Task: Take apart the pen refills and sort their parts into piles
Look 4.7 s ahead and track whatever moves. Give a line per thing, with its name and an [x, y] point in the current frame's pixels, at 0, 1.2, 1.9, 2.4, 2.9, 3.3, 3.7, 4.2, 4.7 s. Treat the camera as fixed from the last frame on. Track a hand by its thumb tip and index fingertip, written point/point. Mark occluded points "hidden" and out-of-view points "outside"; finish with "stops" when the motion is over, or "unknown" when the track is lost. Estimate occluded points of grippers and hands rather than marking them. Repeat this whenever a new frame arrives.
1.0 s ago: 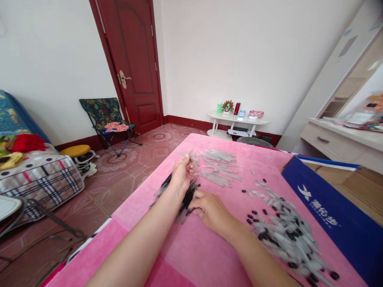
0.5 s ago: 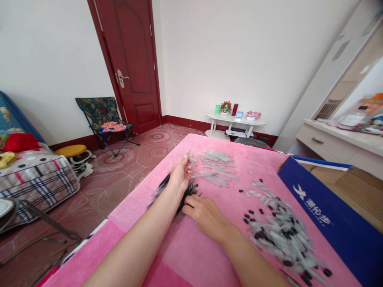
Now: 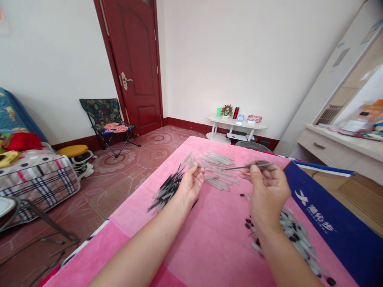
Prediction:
translucent pen barrel: [193, 166] [206, 174] [210, 175] stops
left hand: [198, 164]/[198, 165] [211, 174]/[211, 173] [215, 176]/[211, 178] [216, 176]/[213, 179] [217, 177]/[214, 179] [215, 175]/[212, 177] [215, 176]/[211, 178] [216, 176]/[212, 178] [218, 177]/[215, 177]
right hand: [253, 168]/[255, 164] [243, 182]/[239, 175] [236, 184]/[233, 182] [232, 183]/[230, 180] [233, 183]/[229, 179] [233, 177]/[230, 176] [228, 181]/[228, 179] [227, 182]/[228, 179] [230, 177]/[229, 188]

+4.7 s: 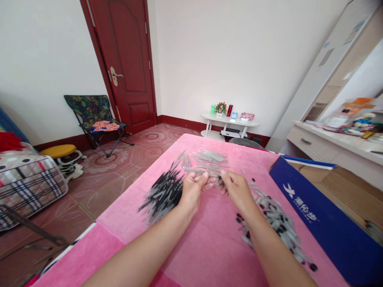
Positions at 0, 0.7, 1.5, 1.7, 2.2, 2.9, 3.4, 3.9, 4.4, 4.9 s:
translucent pen barrel: [201, 172] [201, 174] [204, 175] [208, 176] [215, 178] [218, 183] [223, 185] [222, 183] [219, 187] [220, 185]
small black pen plug: [219, 178] [219, 179] [219, 181] [213, 193] hidden hidden hidden hidden hidden hidden
left hand: [209, 173]/[207, 173] [209, 174]/[207, 175] [211, 175]/[210, 176] [212, 177]/[216, 177] [215, 183]/[219, 184] [217, 183]/[218, 189] [219, 186]/[221, 191] [217, 184]/[219, 190] [218, 188]/[219, 194] [216, 187]/[219, 189]
right hand: [221, 172]/[220, 184] [219, 176]/[219, 183] [221, 175]/[221, 188] [242, 185]/[242, 187] [240, 190]/[238, 188] [241, 181]/[236, 181] [240, 180]/[236, 180] [236, 174]/[233, 178] [231, 177]/[231, 183] [231, 177]/[230, 182]

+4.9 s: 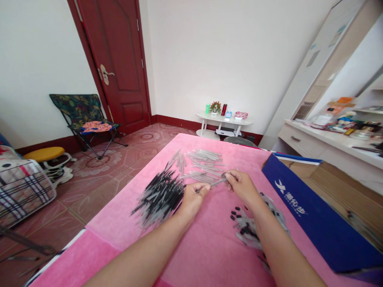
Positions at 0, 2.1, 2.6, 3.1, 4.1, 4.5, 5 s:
translucent pen barrel: hidden [193, 177] [206, 176] [176, 140] [214, 165] [215, 168] [212, 164]
black pen refill: hidden hidden hidden hidden [246, 162] [232, 166] hidden
right hand: [225, 176]/[224, 181] [203, 181]/[198, 180] [209, 177]/[208, 174] [182, 209]/[174, 210] [253, 163]/[254, 164] [244, 165]/[244, 165] [241, 184]/[241, 185]

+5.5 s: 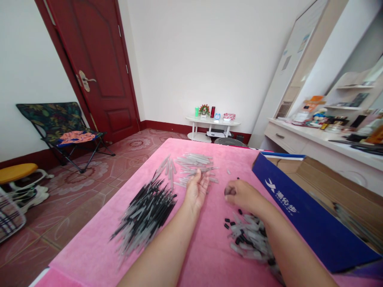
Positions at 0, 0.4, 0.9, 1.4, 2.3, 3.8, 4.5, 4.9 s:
translucent pen barrel: [200, 171] [206, 174] [206, 175] [206, 176] [209, 177] [207, 177] [208, 176] [202, 175]
small black pen plug: [226, 196] [227, 177] [224, 176] [224, 176] [224, 179] [221, 180] [222, 180] [209, 186]
left hand: [201, 171]/[200, 172] [207, 172]/[203, 178] [207, 173]/[204, 177] [207, 173]/[206, 176] [208, 175]/[206, 176] [207, 174]/[205, 174] [208, 175]/[206, 175] [203, 171]/[204, 169]
right hand: [229, 197]/[228, 197] [227, 176]/[227, 175] [226, 177]/[226, 175] [225, 178]/[226, 175] [225, 177]/[227, 185] [222, 176]/[223, 185] [223, 176]/[224, 188] [228, 183]/[227, 188]

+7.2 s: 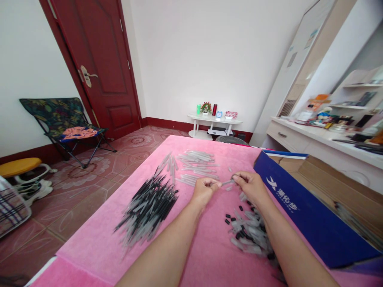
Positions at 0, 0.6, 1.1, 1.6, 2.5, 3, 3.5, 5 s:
translucent pen barrel: [223, 184] [223, 183] [325, 168] hidden hidden hidden hidden hidden
translucent pen cap: [232, 182] [233, 179] [348, 172] hidden hidden hidden hidden hidden
translucent pen barrel: hidden hidden hidden hidden [204, 171] [184, 156] [182, 152] [197, 162]
left hand: [223, 184]/[222, 186] [222, 182]/[222, 183] [211, 173]/[218, 176] [214, 175]/[219, 177] [196, 167]/[203, 172] [186, 149]/[189, 151] [180, 146]/[182, 146] [196, 159]/[199, 160]
right hand: [234, 178]/[233, 181] [233, 175]/[233, 181] [348, 171]/[354, 174] [247, 181]/[247, 179] [212, 181]/[215, 184] [194, 183]/[194, 186] unknown

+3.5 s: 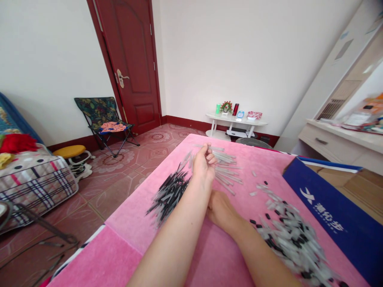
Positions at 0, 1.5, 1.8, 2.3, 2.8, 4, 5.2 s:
translucent pen barrel: [209, 150] [222, 162] [225, 161] [199, 148] [200, 148] [217, 160] [249, 167]
black pen refill: hidden [255, 162] [254, 162] [211, 198] [205, 194] hidden hidden
left hand: [207, 144]/[210, 144] [221, 158]/[224, 160] [225, 159]/[226, 162] [198, 149]/[198, 148] [197, 148]/[198, 148] [218, 158]/[218, 160] [244, 164]/[242, 164]

